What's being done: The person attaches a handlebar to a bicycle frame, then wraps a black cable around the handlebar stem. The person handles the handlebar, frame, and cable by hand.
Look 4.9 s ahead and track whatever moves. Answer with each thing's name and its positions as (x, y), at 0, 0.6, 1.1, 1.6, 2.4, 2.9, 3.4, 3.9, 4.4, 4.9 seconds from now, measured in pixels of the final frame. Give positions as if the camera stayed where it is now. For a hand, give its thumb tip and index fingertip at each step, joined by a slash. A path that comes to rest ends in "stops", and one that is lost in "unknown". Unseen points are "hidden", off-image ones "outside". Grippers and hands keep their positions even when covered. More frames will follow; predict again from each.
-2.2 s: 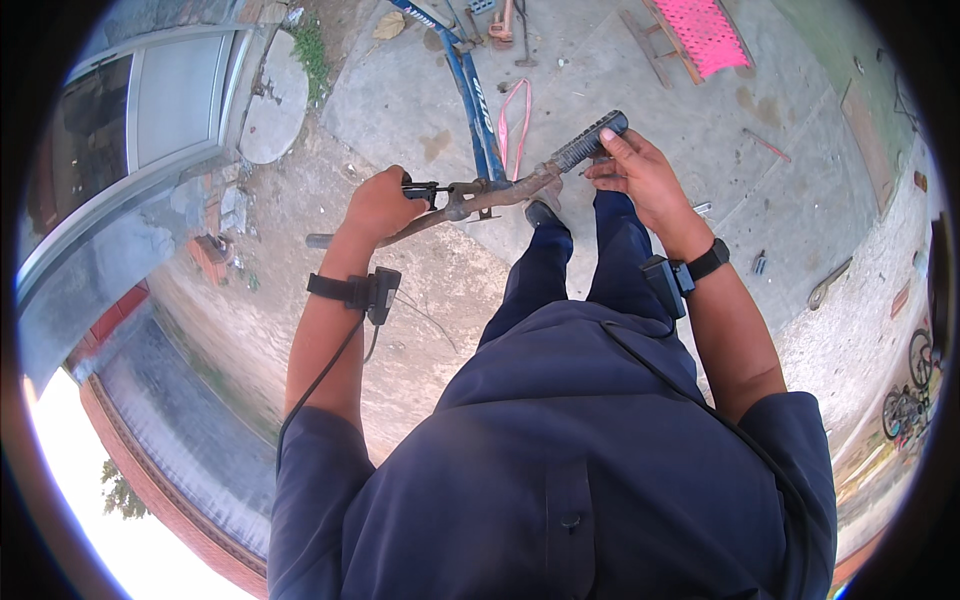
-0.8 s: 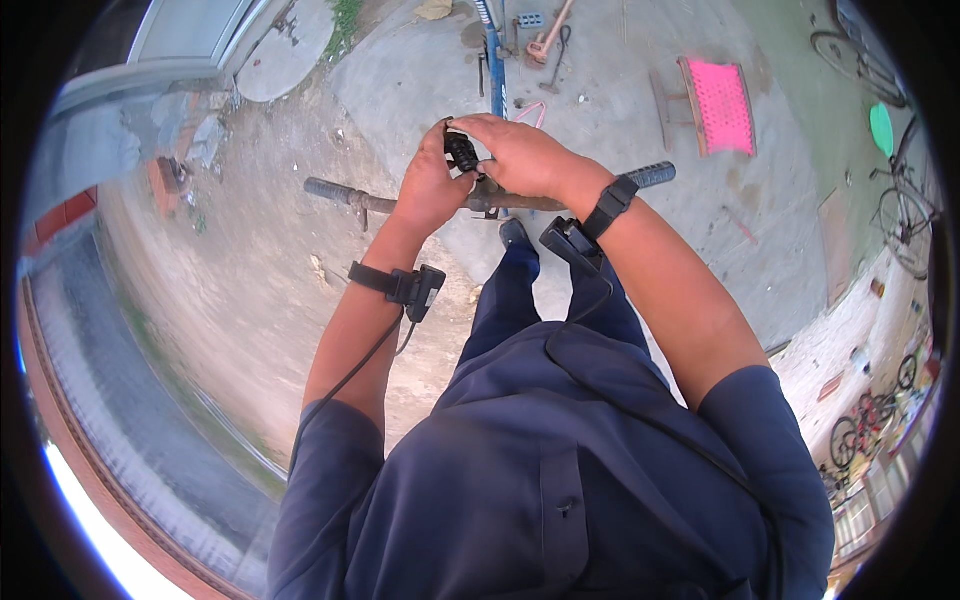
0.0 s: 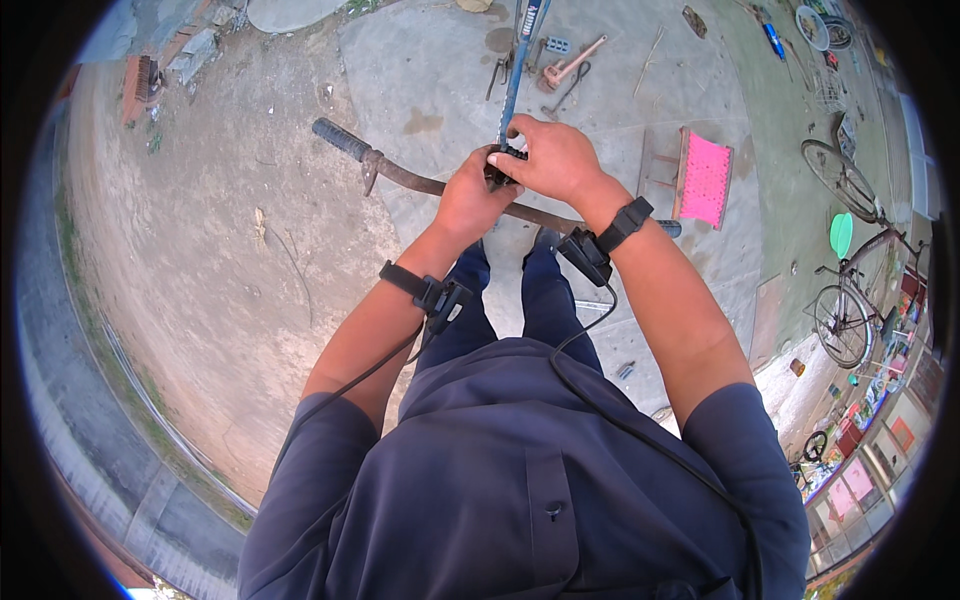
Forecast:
blue bicycle frame with rusty handlebar: (507, 208) (507, 208) (507, 208) (507, 208) (482, 212) (488, 206) (489, 201) (513, 200) (508, 209) (502, 210)
black folding hex key set: (501, 167) (495, 172) (486, 168) (496, 174) (440, 160) (395, 221) (411, 211) (422, 177) (442, 173) (432, 170)
left hand: (517, 186)/(499, 151) (509, 192)/(488, 150) (509, 188)/(492, 150) (513, 193)/(503, 164) (462, 170)/(450, 155) (418, 226)/(403, 211) (431, 215)/(421, 200) (436, 180)/(424, 165) (458, 175)/(437, 165) (444, 169)/(430, 162)
right hand: (499, 161)/(519, 140) (499, 164)/(503, 148) (487, 176)/(493, 165) (496, 171)/(501, 156) (534, 265)/(539, 243) (545, 236)/(539, 224) (553, 224)/(542, 218) (583, 226)/(592, 191) (582, 248)/(574, 223) (529, 248)/(522, 219)

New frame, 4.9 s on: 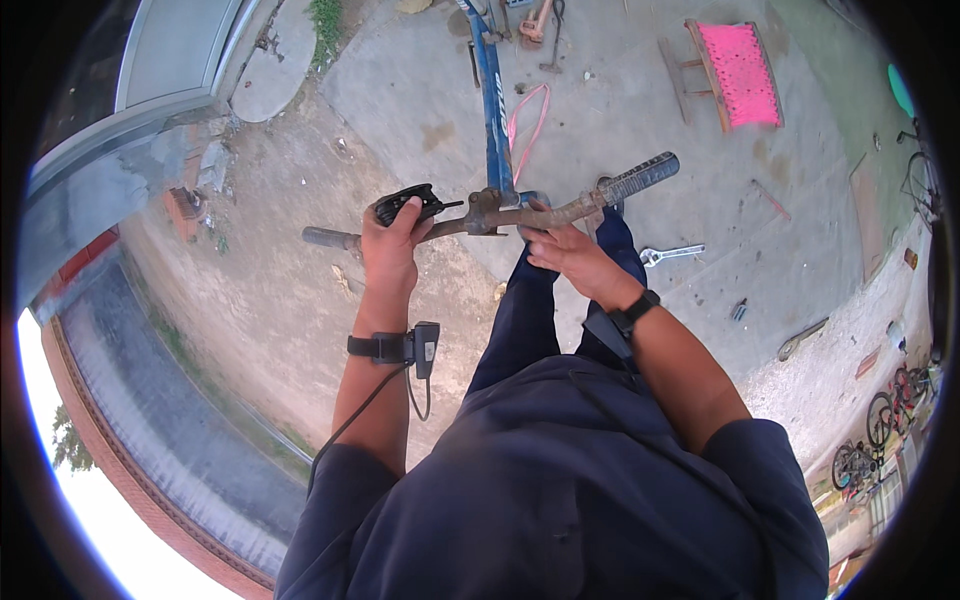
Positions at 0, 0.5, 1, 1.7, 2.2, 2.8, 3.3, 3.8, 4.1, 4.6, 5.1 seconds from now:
blue bicycle frame with rusty handlebar: (483, 216) (481, 219) (473, 223) (463, 225) stops
black folding hex key set: (406, 204) (403, 206) (404, 202) (405, 194) (414, 190) (426, 182) (443, 180) (445, 178) (460, 180) (443, 200) (435, 190)
left hand: (414, 200)/(404, 197) (409, 203)/(400, 197) (416, 198)/(396, 193) (418, 191)/(399, 184) (434, 184)/(406, 176) (444, 192)/(408, 162) (448, 204)/(445, 163) (449, 195)/(447, 162) (442, 209)/(475, 183) (421, 223)/(433, 171) (449, 215)/(424, 169)
right hand: (535, 241)/(529, 207) (498, 215)/(492, 209) (490, 226)/(486, 216) (482, 231)/(480, 221) (482, 232)/(481, 219) (478, 230)/(476, 218) stops

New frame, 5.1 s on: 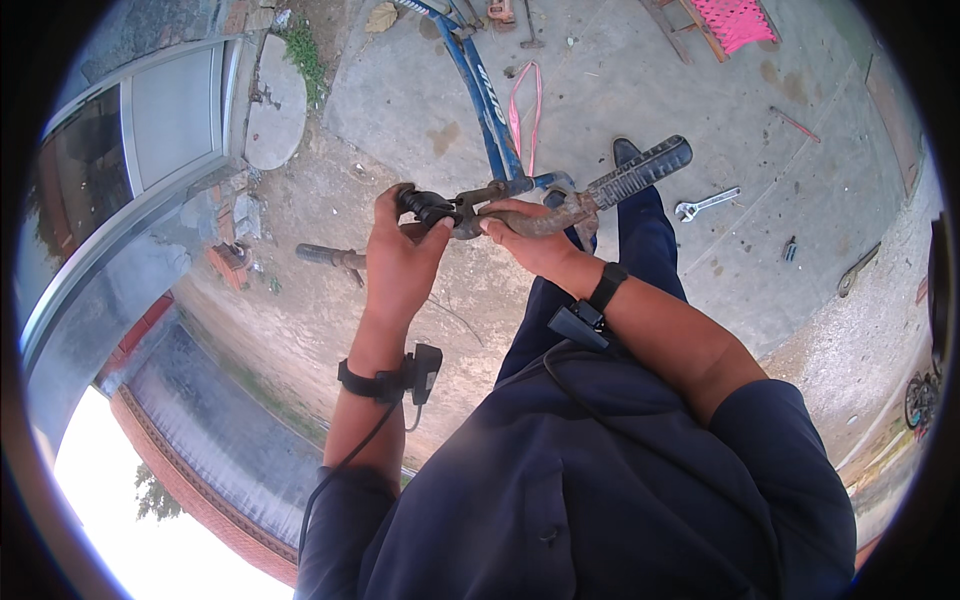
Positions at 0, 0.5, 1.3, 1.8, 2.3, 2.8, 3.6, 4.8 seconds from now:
blue bicycle frame with rusty handlebar: (468, 223) (471, 223) (469, 223) (494, 213) (472, 223) (471, 222) (495, 193) (472, 221)
black folding hex key set: (426, 207) (446, 236) (426, 189) (463, 187) (432, 224) (429, 184) hidden (442, 217)
left hand: (444, 228)/(412, 190) (445, 260)/(460, 215) (398, 209)/(404, 158) (474, 200)/(460, 148) (441, 260)/(418, 216) (396, 197)/(391, 161) (490, 245)/(497, 205) (454, 246)/(433, 181)

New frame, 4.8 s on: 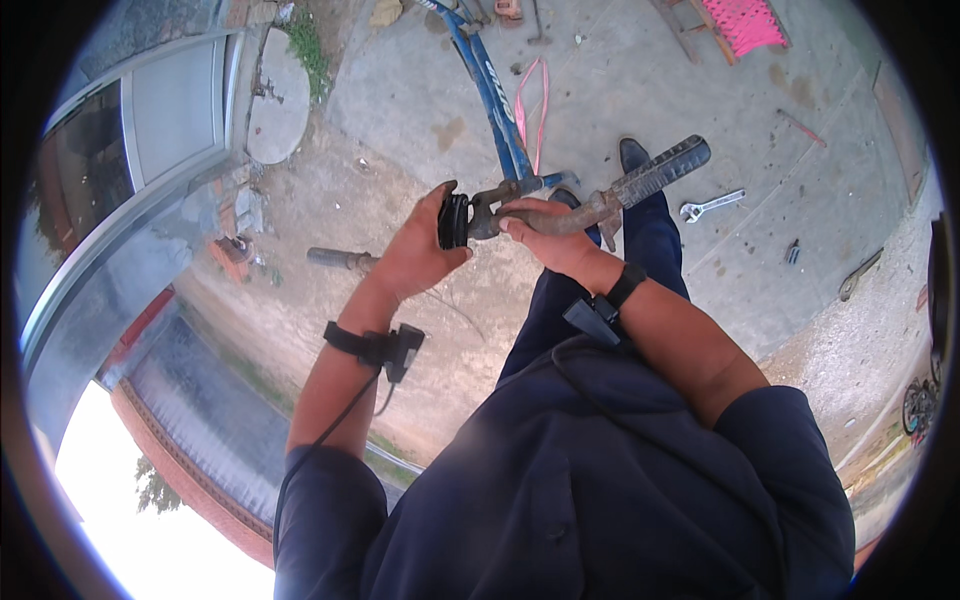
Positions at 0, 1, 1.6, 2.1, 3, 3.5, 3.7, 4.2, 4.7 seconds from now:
blue bicycle frame with rusty handlebar: (483, 223) (480, 224) (486, 224) (494, 217) (505, 209) (507, 204) (509, 203) (512, 194) (498, 199)
black folding hex key set: (453, 220) (450, 201) (455, 200) (472, 192) (480, 176) (469, 178) (467, 177) (468, 169) (455, 172)
left hand: (465, 249)/(444, 183) (452, 228)/(446, 190) (437, 219)/(454, 193) (458, 216)/(454, 193) (479, 200)/(464, 166) (471, 200)/(452, 162) (469, 201)/(449, 159) (469, 192)/(446, 156) (461, 192)/(435, 158)
right hand: (503, 226)/(501, 214) (504, 225)/(500, 214) (506, 229)/(503, 216) (515, 220)/(509, 205) (682, 157)/(643, 155) (684, 143)/(645, 150) (684, 143)/(645, 150) (675, 112)/(639, 124) (654, 108)/(621, 122)

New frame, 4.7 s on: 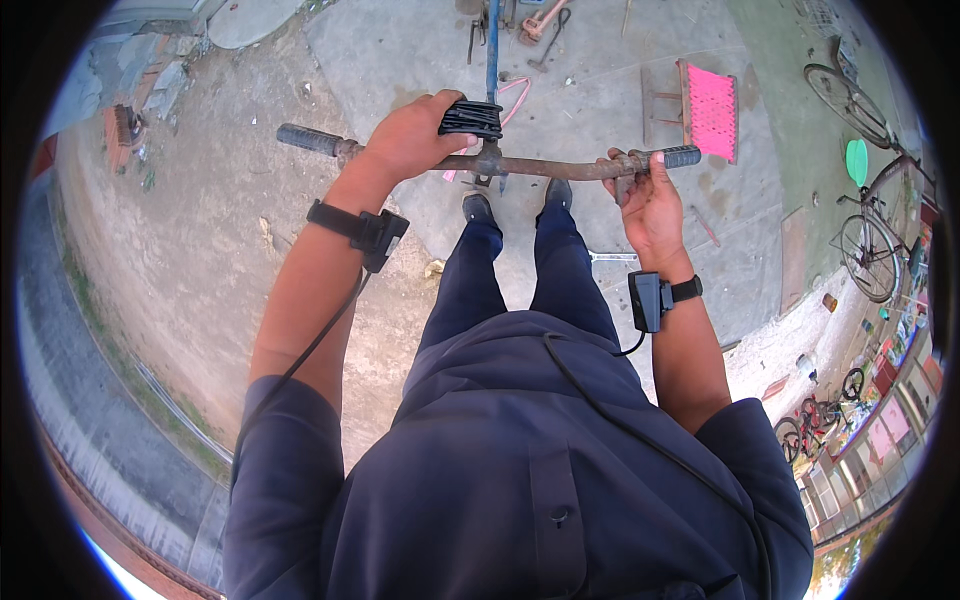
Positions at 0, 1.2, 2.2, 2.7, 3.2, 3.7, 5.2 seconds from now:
black folding hex key set: (471, 118) hidden (487, 111) (389, 115) (400, 181) (430, 209) (386, 265)
right hand: (661, 154)/(627, 152) (664, 166)/(629, 163) (658, 169)/(626, 166) (676, 173)/(646, 166) (682, 176)/(658, 172) (684, 167)/(670, 163) (680, 160)/(663, 158)

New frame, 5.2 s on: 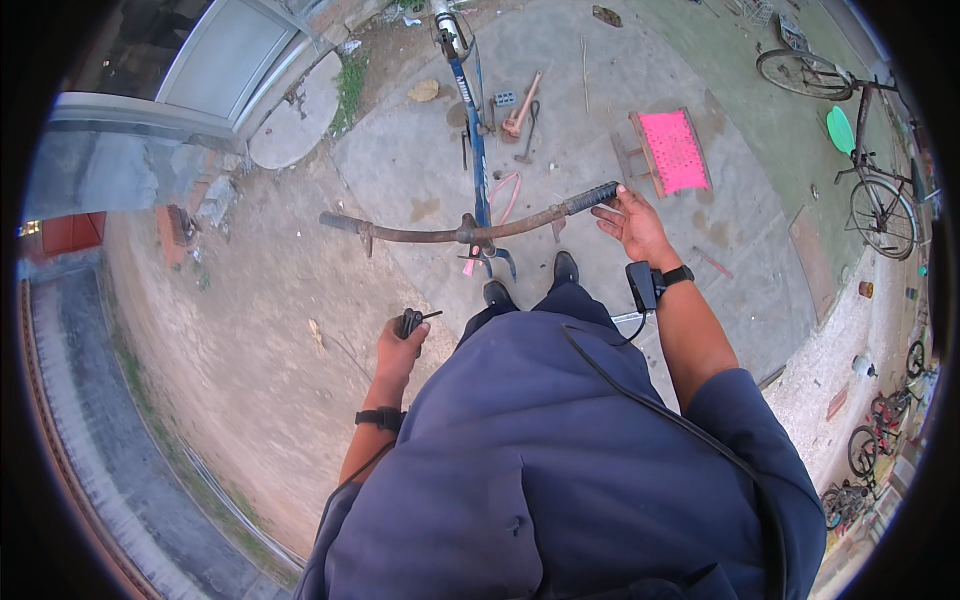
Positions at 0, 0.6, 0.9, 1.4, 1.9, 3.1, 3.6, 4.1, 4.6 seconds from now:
blue bicycle frame with rusty handlebar: (470, 232) (469, 231) (469, 232) (467, 234) (467, 234) (509, 237) (479, 240) (476, 229) (466, 229)
black folding hex key set: (408, 322) (405, 329) (403, 328) (417, 320) (545, 294) (643, 378) (577, 454) (571, 470) (590, 459)
left hand: (426, 325)/(413, 319) (422, 330)/(411, 327) (420, 329)/(409, 327) (437, 325)/(421, 316) (547, 311)/(539, 278) (545, 212)/(535, 191) (547, 196)/(538, 185) (547, 186)/(540, 172) (521, 191)/(512, 173)
right hand: (620, 185)/(611, 190) (619, 186)/(608, 190) (618, 186)/(607, 191) (622, 200)/(593, 210) (546, 283)/(532, 293) (651, 376)/(645, 379) (584, 455)/(578, 453) (577, 475)/(574, 470) (597, 461)/(593, 458)

